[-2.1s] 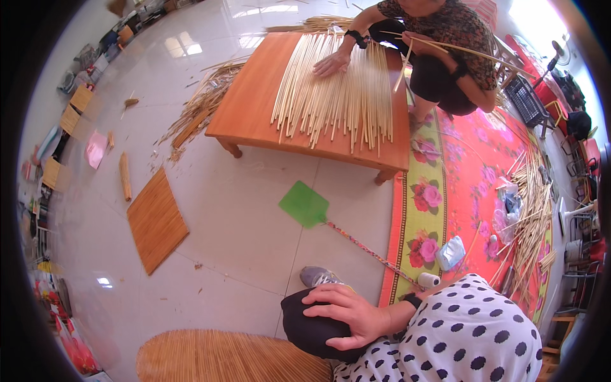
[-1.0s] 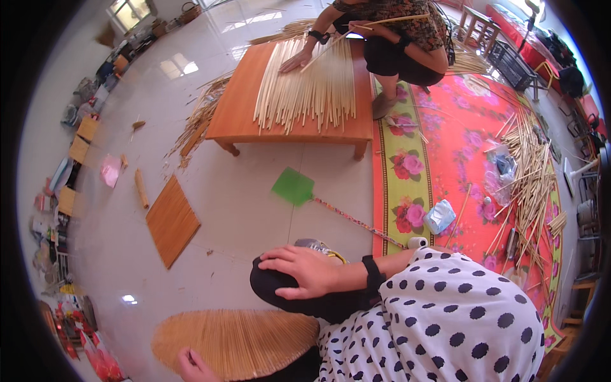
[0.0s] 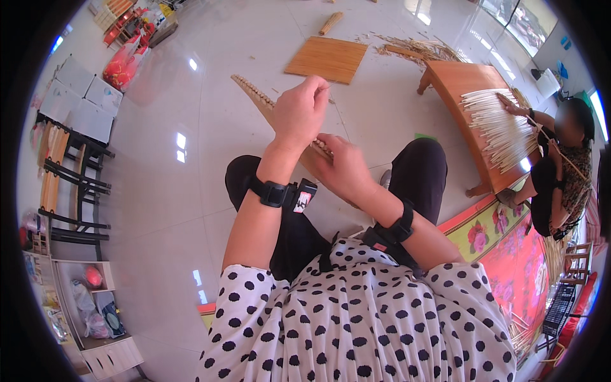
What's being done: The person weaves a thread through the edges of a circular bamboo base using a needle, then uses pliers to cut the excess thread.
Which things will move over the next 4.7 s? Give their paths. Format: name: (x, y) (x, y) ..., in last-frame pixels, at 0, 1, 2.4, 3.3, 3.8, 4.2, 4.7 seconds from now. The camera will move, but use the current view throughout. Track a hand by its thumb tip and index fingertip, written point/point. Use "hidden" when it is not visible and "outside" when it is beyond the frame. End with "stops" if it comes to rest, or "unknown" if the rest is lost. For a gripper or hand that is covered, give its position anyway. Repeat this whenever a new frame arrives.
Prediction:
round bamboo base: (286, 129) (335, 128) (335, 140) (335, 144) (340, 146) (337, 143) (335, 143)
needle with white thread: hidden (297, 139) (328, 104) (329, 101) (331, 106) (354, 148) (359, 153)
left hand: (323, 89)/(322, 90) (292, 116)/(296, 114) (319, 88)/(323, 90) (319, 85)/(322, 90) (327, 116)/(325, 121) (348, 156)/(348, 155) (350, 162)/(351, 161)
right hand: (317, 157)/(318, 136) (376, 144)/(383, 133) (369, 159)/(377, 151) (374, 155)/(380, 152) (380, 152)/(386, 151) (377, 155)/(383, 153) (374, 157)/(381, 157)

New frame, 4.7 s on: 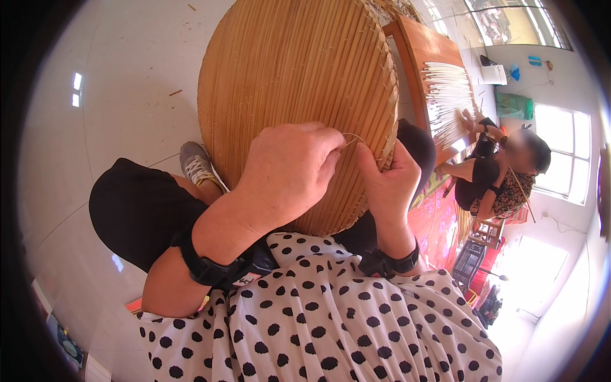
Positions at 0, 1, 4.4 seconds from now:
round bamboo base: (298, 105) (292, 102) (266, 48)
needle with white thread: (349, 140) (345, 145) (239, 238)
right hand: (359, 142)/(366, 142) (354, 145)/(363, 144) (289, 202)/(319, 191)

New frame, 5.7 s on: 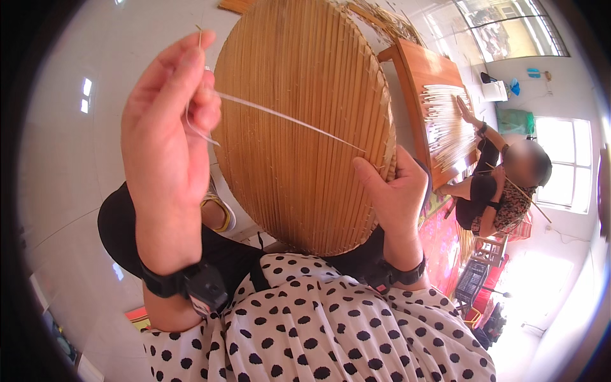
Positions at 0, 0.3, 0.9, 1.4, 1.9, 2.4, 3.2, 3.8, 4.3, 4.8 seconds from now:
round bamboo base: (304, 122) (307, 126) (303, 125) (301, 126) (300, 126) (299, 126) (297, 124) (236, 141) (196, 192) (194, 187)
needle with white thread: (202, 57) (250, 47) (338, 168) (345, 174) (344, 175) (344, 177) (342, 178) (251, 211) hidden hidden
left hand: (191, 50)/(210, 36) (248, 31)/(253, 31) (316, 182)/(323, 171) (325, 191)/(335, 181) (323, 191)/(333, 182) (324, 193)/(331, 184) (323, 192)/(328, 185) (238, 225)/(248, 209) (191, 288)/(183, 281) (185, 292)/(177, 275)
right hand: (359, 162)/(366, 151) (352, 168)/(364, 166) (352, 173)/(365, 175) (350, 177)/(366, 185) (350, 178)/(364, 181) (348, 178)/(363, 183) (344, 182)/(359, 181) (287, 242)/(291, 191) (264, 287)/(223, 236) (258, 282)/(217, 228)

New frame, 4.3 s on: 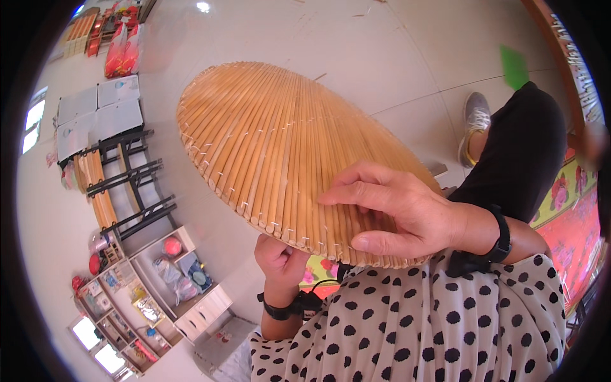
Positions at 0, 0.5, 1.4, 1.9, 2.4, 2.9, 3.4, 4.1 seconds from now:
left hand: (314, 239)/(308, 232) (309, 241)/(305, 227) (302, 238)/(296, 221) (299, 234)/(291, 216) (301, 244)/(296, 233) (296, 233)/(288, 216) (297, 231)/(287, 215) (293, 236)/(292, 227)
right hand: (357, 252)/(330, 199) (355, 246)/(326, 191) (359, 269)/(323, 189) (357, 279)/(321, 191) (360, 271)/(324, 186) (356, 275)/(321, 188) (355, 275)/(323, 188) (361, 269)/(322, 187)

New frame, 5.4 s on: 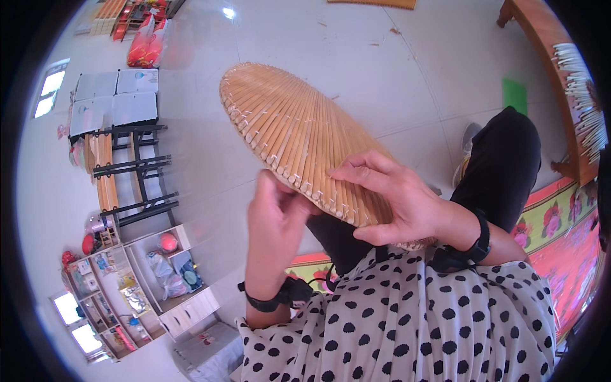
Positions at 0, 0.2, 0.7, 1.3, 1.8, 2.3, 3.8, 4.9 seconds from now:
round bamboo base: (310, 148) (314, 146) (355, 95) (443, 97) (460, 102) (436, 121) (419, 114) (422, 113)
needle with white thread: hidden hidden (403, 91) hidden hidden (479, 149) (412, 124) (346, 156)
left hand: (300, 196)/(292, 171) (248, 153)/(241, 120) (324, 57)/(307, 41) (459, 153)/(451, 140) (475, 172)/(477, 161) (478, 148)/(466, 154) (421, 119)/(431, 122) (350, 172)/(354, 168)
right hand: (358, 234)/(336, 173) (368, 221)/(350, 164) (458, 73)/(458, 45) (480, 92)/(492, 113) (515, 129)/(526, 142) (490, 157)/(504, 168) (476, 144)/(490, 151) (482, 139)/(497, 148)

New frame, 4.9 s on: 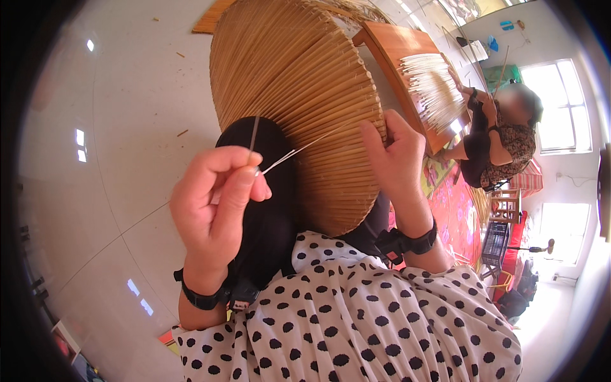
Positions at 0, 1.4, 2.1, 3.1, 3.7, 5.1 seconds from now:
round bamboo base: (301, 113) (294, 105) (276, 98) (273, 99) (276, 103) (286, 100)
needle with white thread: (255, 143) (303, 121) (265, 79) (279, 64) (331, 114) (328, 102)
left hand: (252, 169)/(256, 163) (280, 138)/(290, 125) (237, 102)/(245, 86) (263, 91)/(271, 80) (332, 134)/(337, 127) (330, 120)/(334, 118)
right hand: (361, 123)/(373, 129) (345, 115)/(356, 118) (322, 80)/(327, 71) (321, 78)/(323, 69) (337, 75)/(343, 69) (336, 77)/(357, 59)

